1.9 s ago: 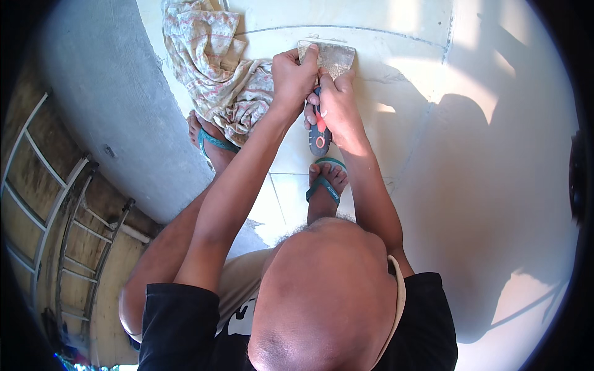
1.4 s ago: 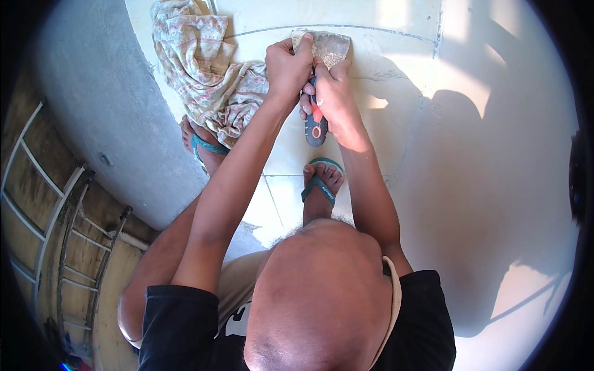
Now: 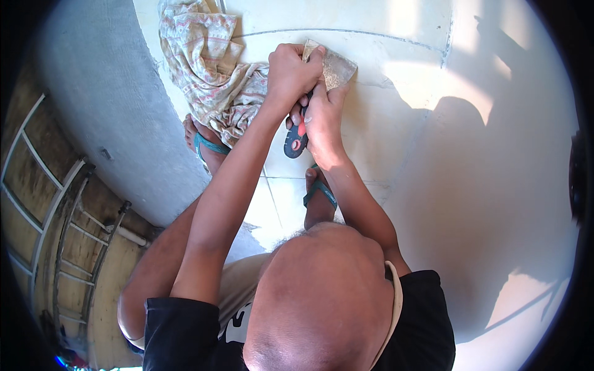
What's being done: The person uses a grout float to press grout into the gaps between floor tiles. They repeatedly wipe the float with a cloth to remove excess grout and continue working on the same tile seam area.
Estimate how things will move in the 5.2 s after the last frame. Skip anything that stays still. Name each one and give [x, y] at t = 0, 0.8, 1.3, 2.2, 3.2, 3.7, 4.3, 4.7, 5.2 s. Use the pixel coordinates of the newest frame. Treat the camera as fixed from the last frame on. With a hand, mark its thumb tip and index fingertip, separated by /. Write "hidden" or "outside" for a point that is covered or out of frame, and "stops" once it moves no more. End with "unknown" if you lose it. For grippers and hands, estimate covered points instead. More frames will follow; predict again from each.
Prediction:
metal scraper with black and red handle: [315, 93] [315, 91] [316, 92] [335, 104] [365, 227] [385, 138] [391, 133] [394, 126] [394, 124]
left hand: [325, 49]/[313, 68] [319, 46]/[313, 67] [318, 47]/[313, 69] [320, 63]/[317, 78] [357, 224]/[375, 229] [375, 135]/[399, 127] [382, 131]/[407, 123] [386, 122]/[410, 111] [386, 121]/[407, 112]
right hand: [317, 75]/[314, 84] [316, 73]/[304, 85] [314, 73]/[306, 83] [328, 100]/[345, 87] [353, 235]/[368, 223] [377, 150]/[400, 131] [383, 147]/[403, 126] [390, 136]/[407, 115] [390, 134]/[407, 112]

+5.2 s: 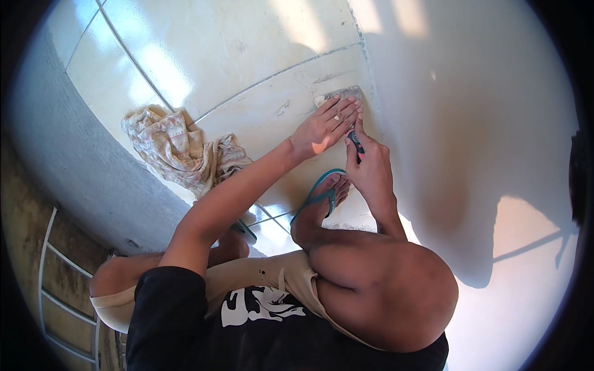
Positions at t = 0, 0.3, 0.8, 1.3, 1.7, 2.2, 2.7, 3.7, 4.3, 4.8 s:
metal scraper with black and red handle: [351, 131] [342, 139] [336, 126] [335, 131] [330, 111] [329, 106] [340, 106] [332, 107] [342, 116] [345, 95]
left hand: [344, 130]/[358, 114] [336, 138]/[350, 121] [330, 124]/[346, 105] [330, 125]/[346, 110] [326, 106]/[342, 89] [322, 97]/[343, 79] [335, 101]/[354, 83] [328, 97]/[344, 80] [335, 109]/[351, 91] [340, 94]/[356, 77]
right hand: [350, 142]/[357, 114] [343, 153]/[345, 126] [336, 139]/[337, 115] [334, 142]/[339, 116] [330, 127]/[343, 100] [328, 117]/[339, 92] [340, 120]/[348, 98] [333, 117]/[341, 95] [342, 128]/[348, 105] [347, 115]/[351, 93]

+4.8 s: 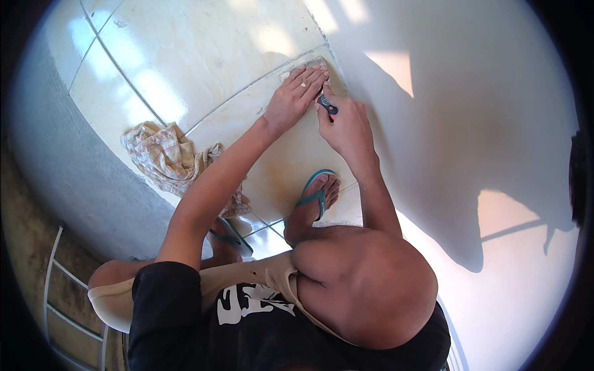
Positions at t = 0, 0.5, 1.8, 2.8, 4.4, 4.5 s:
metal scraper with black and red handle: [320, 96] [319, 100] [322, 91] [332, 90] [242, 92] [242, 92]
left hand: [316, 97]/[328, 78] [312, 96]/[325, 80] [317, 87]/[330, 66] [323, 88]/[335, 64] [227, 65]/[234, 86] [228, 66]/[232, 85]
right hand: [323, 114]/[326, 94] [320, 110]/[327, 94] [323, 101]/[327, 82] [329, 103]/[336, 86] [247, 78]/[218, 84] [244, 78]/[218, 84]

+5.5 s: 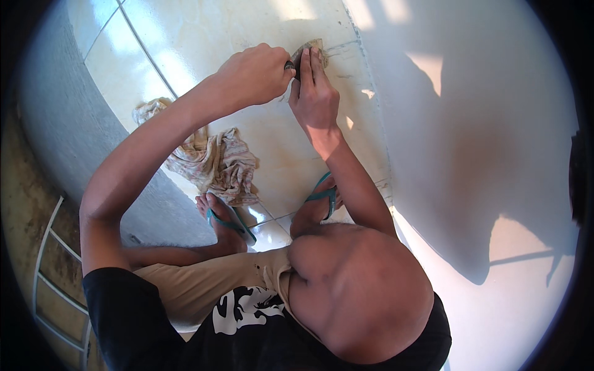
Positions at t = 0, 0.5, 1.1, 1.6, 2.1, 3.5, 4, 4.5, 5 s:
metal scraper with black and red handle: [292, 67] [291, 62] [309, 70] [310, 69] [322, 56] [280, 63] [262, 93] [254, 73] [285, 72]
left hand: [288, 71]/[280, 65] [289, 70]/[278, 65] [305, 76]/[287, 77] [313, 72]/[296, 78] [325, 61]/[306, 75] [287, 65]/[290, 73] [263, 92]/[270, 98] [254, 73]/[264, 79] [285, 75]/[292, 77]
right hand: [299, 77]/[307, 51] [301, 74]/[305, 49] [310, 78]/[314, 55] [315, 74]/[313, 53] [324, 57]/[323, 38] [278, 58]/[265, 43] [258, 87]/[247, 74] [255, 67]/[238, 53] [298, 64]/[285, 38]

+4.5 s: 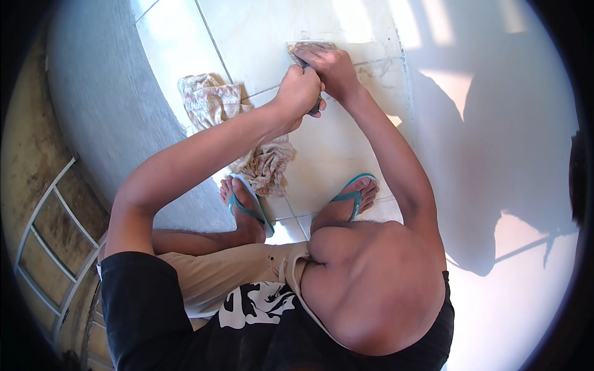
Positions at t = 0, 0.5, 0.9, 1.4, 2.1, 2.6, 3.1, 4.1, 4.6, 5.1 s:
metal scraper with black and red handle: [309, 70] [338, 75] [380, 131] [398, 88] [369, 137] [401, 131] [393, 112] [406, 102] [404, 102] [382, 112]
left hand: [313, 70]/[318, 77] [340, 76]/[342, 81] [384, 152]/[381, 134] [323, 91]/[333, 81] [242, 19]/[240, 0] [243, 16]/[242, 0] [239, 23]/[239, 7] [372, 114]/[361, 98] [370, 103]/[367, 94] [352, 103]/[377, 82]
right hand: [308, 66]/[296, 50] [350, 70]/[343, 46] [376, 138]/[394, 118] [397, 97]/[409, 84] [361, 139]/[385, 124] [393, 133]/[410, 132] [382, 107]/[398, 113] [399, 92]/[414, 93] [393, 93]/[407, 93] [373, 103]/[389, 84]

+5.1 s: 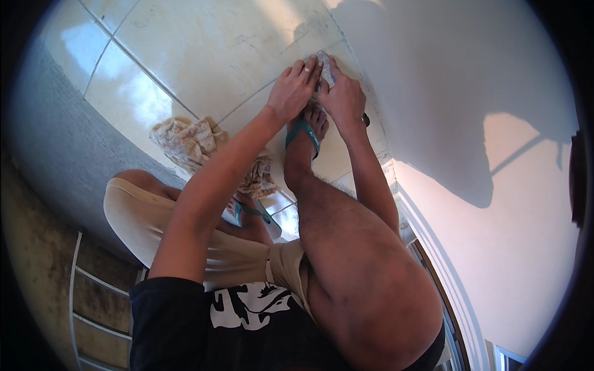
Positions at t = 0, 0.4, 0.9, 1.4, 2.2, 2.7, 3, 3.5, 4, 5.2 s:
metal scraper with black and red handle: [334, 86] [336, 86] [335, 85] [331, 87] [335, 69] [324, 54] [331, 56] [332, 49] [330, 53] [327, 32]
left hand: [305, 90]/[319, 62] [304, 90]/[319, 64] [306, 88]/[315, 66] [303, 87]/[314, 65] [304, 64]/[317, 43] [301, 57]/[307, 33] [309, 56]/[314, 35] [310, 49]/[316, 24] [306, 53]/[313, 29] [306, 29]/[306, 29]
right hand: [322, 83]/[330, 59] [322, 82]/[328, 59] [322, 82]/[325, 60] [319, 82]/[324, 62] [330, 73]/[330, 54] [320, 58]/[320, 43] [327, 58]/[326, 42] [330, 50]/[326, 33] [327, 54]/[323, 37] [325, 37]/[325, 32]

